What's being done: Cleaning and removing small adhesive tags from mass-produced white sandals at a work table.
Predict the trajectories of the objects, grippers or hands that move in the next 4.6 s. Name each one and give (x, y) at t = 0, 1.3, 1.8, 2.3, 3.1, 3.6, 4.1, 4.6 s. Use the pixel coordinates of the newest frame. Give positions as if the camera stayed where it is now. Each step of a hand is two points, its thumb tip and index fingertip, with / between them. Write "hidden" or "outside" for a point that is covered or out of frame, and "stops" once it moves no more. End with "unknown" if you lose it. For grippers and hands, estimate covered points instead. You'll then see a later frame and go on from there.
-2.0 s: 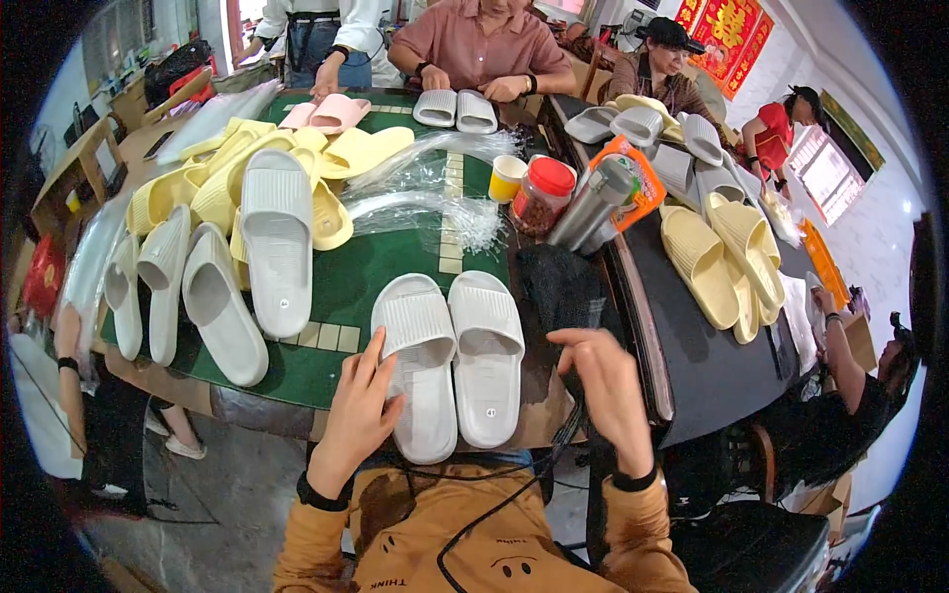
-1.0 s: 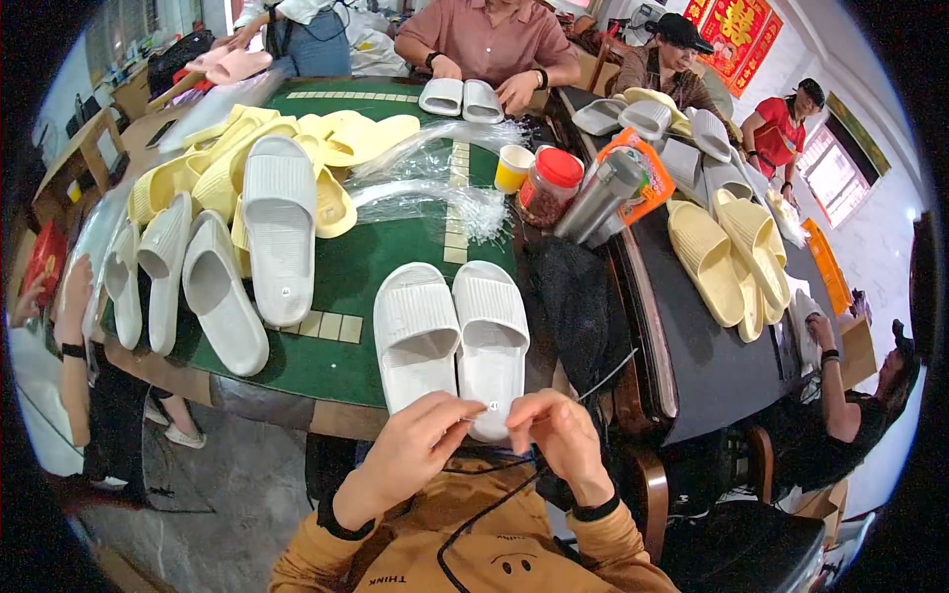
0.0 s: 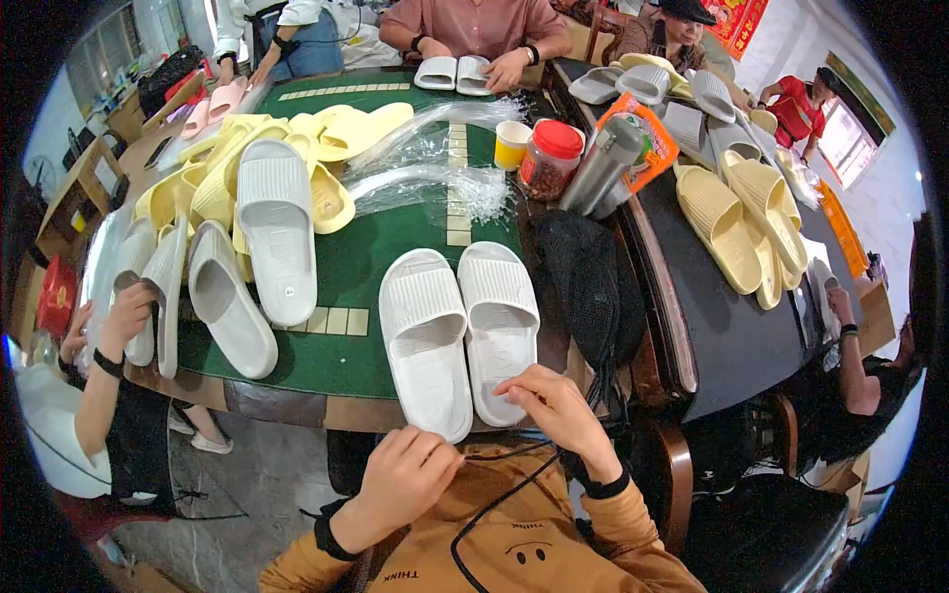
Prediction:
white ribbed sandal (left foot): (426, 341) (426, 336) (429, 340) (433, 353) (441, 353) (430, 367) stops
white ribbed sandal (right foot): (500, 329) (502, 328) (503, 329) (498, 357) stops
left hand: (456, 463)/(447, 459) (478, 375)/(450, 315) (479, 345)/(461, 342) (488, 355)/(465, 348) (497, 353)/(475, 355) (478, 370)/(467, 348) (462, 267)/(465, 248) (461, 274)/(458, 268)
right hand: (514, 390)/(503, 375) (479, 329)/(489, 311) (475, 339)/(488, 323) (535, 313)/(528, 324) (445, 251)/(452, 254) (463, 262)/(463, 260) (474, 270)/(472, 266) (473, 268)/(470, 261)

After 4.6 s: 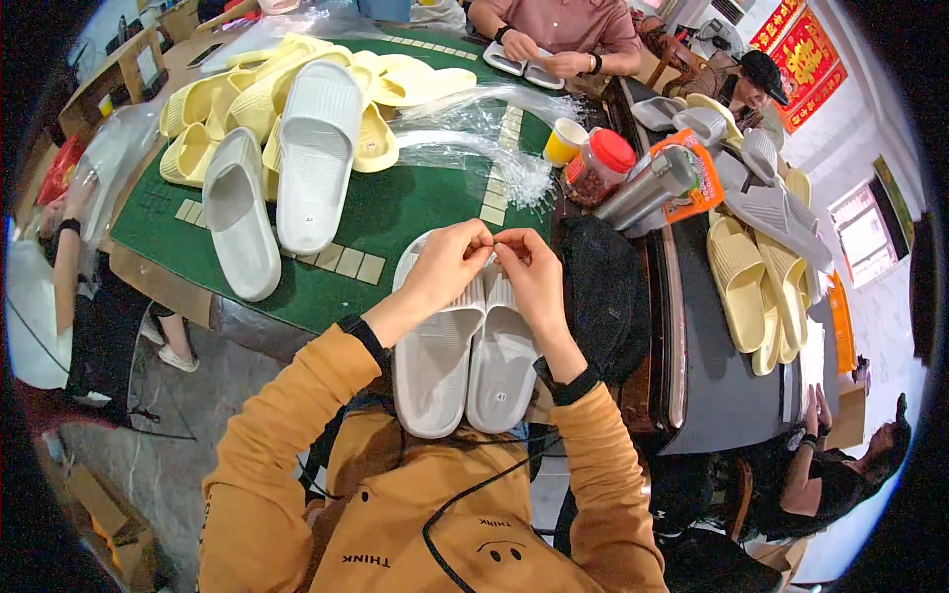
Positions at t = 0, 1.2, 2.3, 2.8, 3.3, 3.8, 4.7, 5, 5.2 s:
thin clear plastic tie: (494, 246) (483, 239) (486, 244) (488, 248) (486, 241) (476, 244) (475, 243) (453, 219) (452, 216)

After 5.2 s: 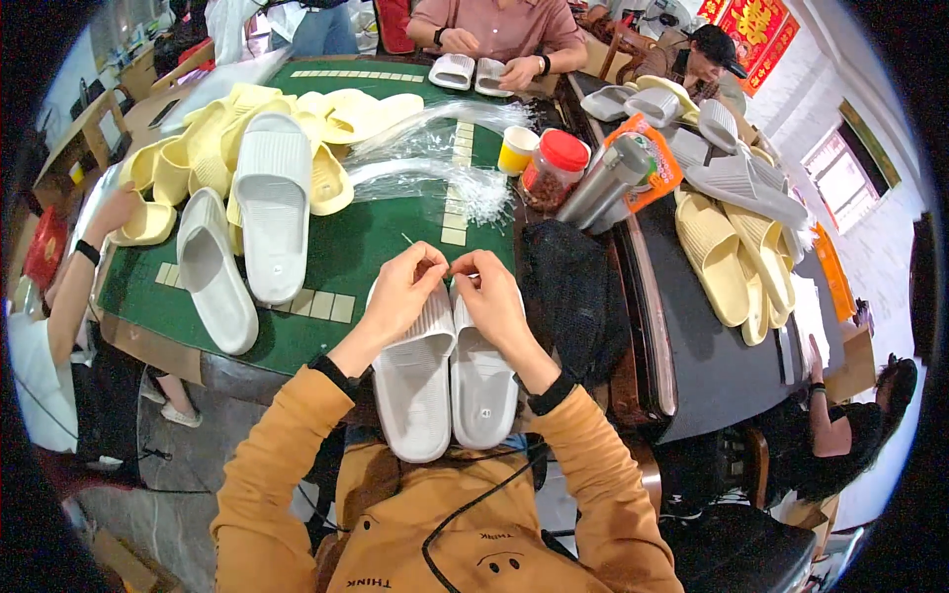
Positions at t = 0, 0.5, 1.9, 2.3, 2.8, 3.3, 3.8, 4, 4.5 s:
white ribbed sandal (left foot): (414, 360) (414, 360) (411, 346) (412, 345) (413, 347) (393, 329) (286, 279) (252, 271) (181, 257)
white ribbed sandal (right foot): (485, 362) (485, 362) (489, 349) (489, 348) (490, 349) (467, 344) (364, 302) (326, 293) (238, 272)
thin clear plastic tie: (414, 245) (413, 248) hidden hidden (699, 314) (684, 316) (679, 316) stops
light grey ribbed sandal: (273, 206) (273, 206) (273, 206) (273, 206) (273, 206) (273, 206) (273, 206) (208, 188) (143, 215)
left hand: (442, 268)/(442, 267) (442, 267)/(441, 263) (467, 415)/(467, 371) (467, 414)/(464, 368) (469, 399)/(470, 353) (442, 365)/(445, 332) (336, 321)/(333, 281) (297, 313)/(295, 274) (212, 286)/(211, 251)
right hand: (460, 278)/(459, 269) (464, 274)/(463, 269) (604, 261)/(599, 262) (728, 328)/(722, 324) (699, 342)/(697, 339) (692, 343)/(691, 340) stops

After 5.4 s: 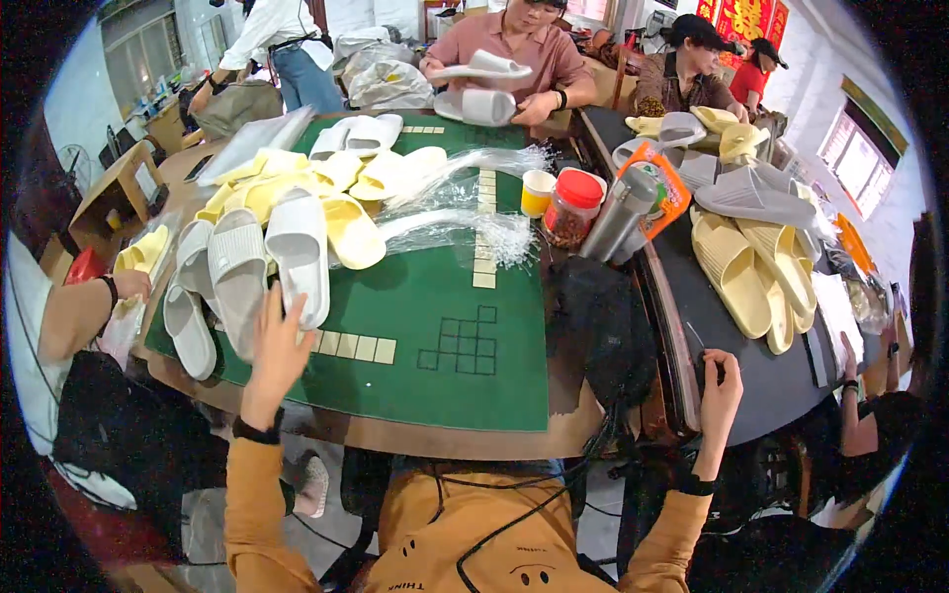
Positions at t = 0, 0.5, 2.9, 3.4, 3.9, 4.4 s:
thin clear plastic tie: (695, 337) (716, 335) hidden hidden hidden hidden
white ribbed sandal (left foot): (753, 199) (753, 199) (772, 137) (507, 259) (424, 344) (431, 344)
white ribbed sandal (right foot): hidden hidden (684, 243) (477, 273) (466, 286) (479, 279)
left hand: (308, 332)/(301, 295) (434, 394)/(433, 366) (433, 393)/(434, 369) (420, 383)/(405, 348) (417, 380)/(394, 339) (432, 386)/(412, 348)
right hand: (712, 362)/(712, 358) (724, 360)/(720, 357) (815, 291)/(803, 272) (597, 346)/(594, 335) (525, 364)/(503, 351) (486, 309)/(489, 283)

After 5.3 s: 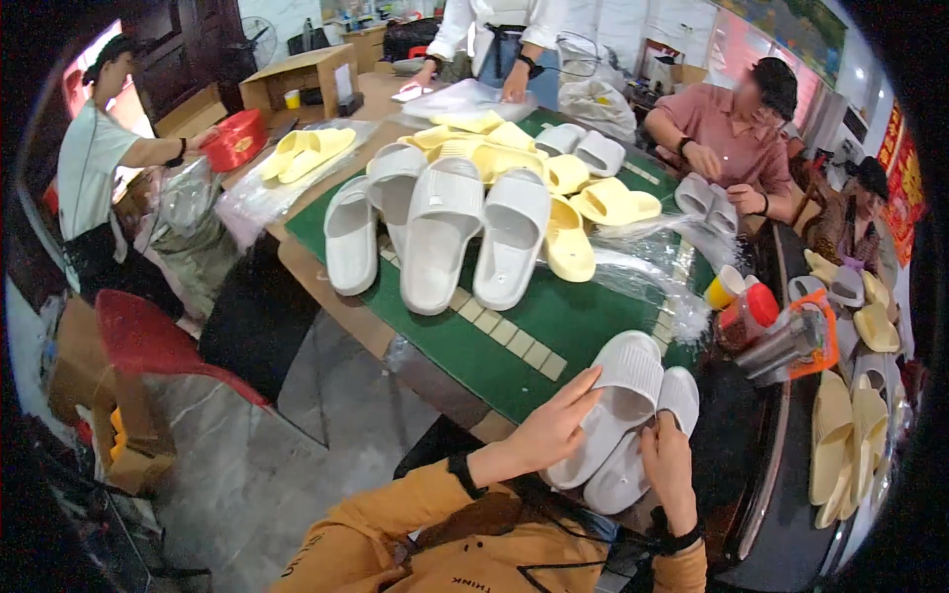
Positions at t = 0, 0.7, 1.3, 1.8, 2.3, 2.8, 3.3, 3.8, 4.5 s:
left hand: (572, 425)/(602, 388) (577, 424)/(597, 392) (570, 426)/(591, 392) (711, 555)/(763, 511) outside outside outside outside (666, 471)/(713, 439)
right hand: (646, 429)/(655, 428) (807, 380)/(791, 365) (647, 393)/(649, 373) (665, 393)/(665, 377) (648, 392)/(649, 375) (647, 390)/(649, 374) (647, 391)/(649, 373) (645, 392)/(649, 373) (636, 397)/(648, 374)

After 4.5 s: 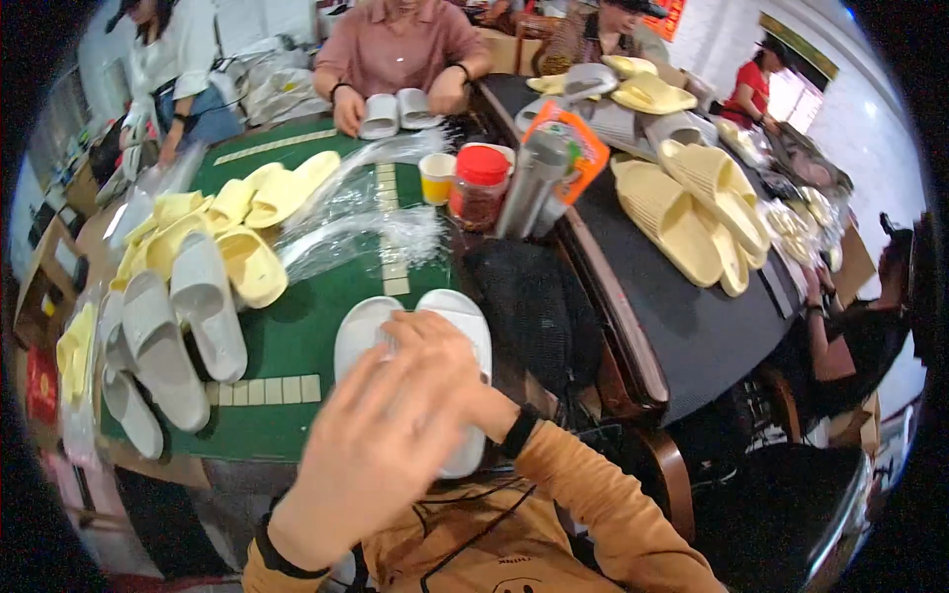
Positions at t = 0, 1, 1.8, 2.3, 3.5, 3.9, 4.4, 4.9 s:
thin clear plastic tie: hidden (405, 304) (393, 301) (365, 312) (378, 320) (380, 321) hidden hidden
white ribbed sandal (left foot): (368, 356) (377, 385) (379, 400) (377, 397) (375, 394) (375, 395) (386, 414) (383, 413)
white ribbed sandal (right foot): (457, 371) (450, 382) (454, 389) (463, 391) (459, 388) (457, 390) stops
left hand: (445, 435)/(461, 373) (389, 444)/(377, 390) (400, 454)/(383, 399) (456, 481)/(440, 416) (472, 484)/(452, 427) (465, 487)/(453, 430) (416, 396)/(411, 362) (438, 394)/(421, 339)
right hand: (401, 356)/(394, 327) (424, 323)/(417, 316) (420, 329)/(413, 325) (399, 326)/(390, 321) (410, 336)/(406, 335) (405, 333)/(402, 330) (415, 323)/(408, 324) (434, 307)/(426, 301)

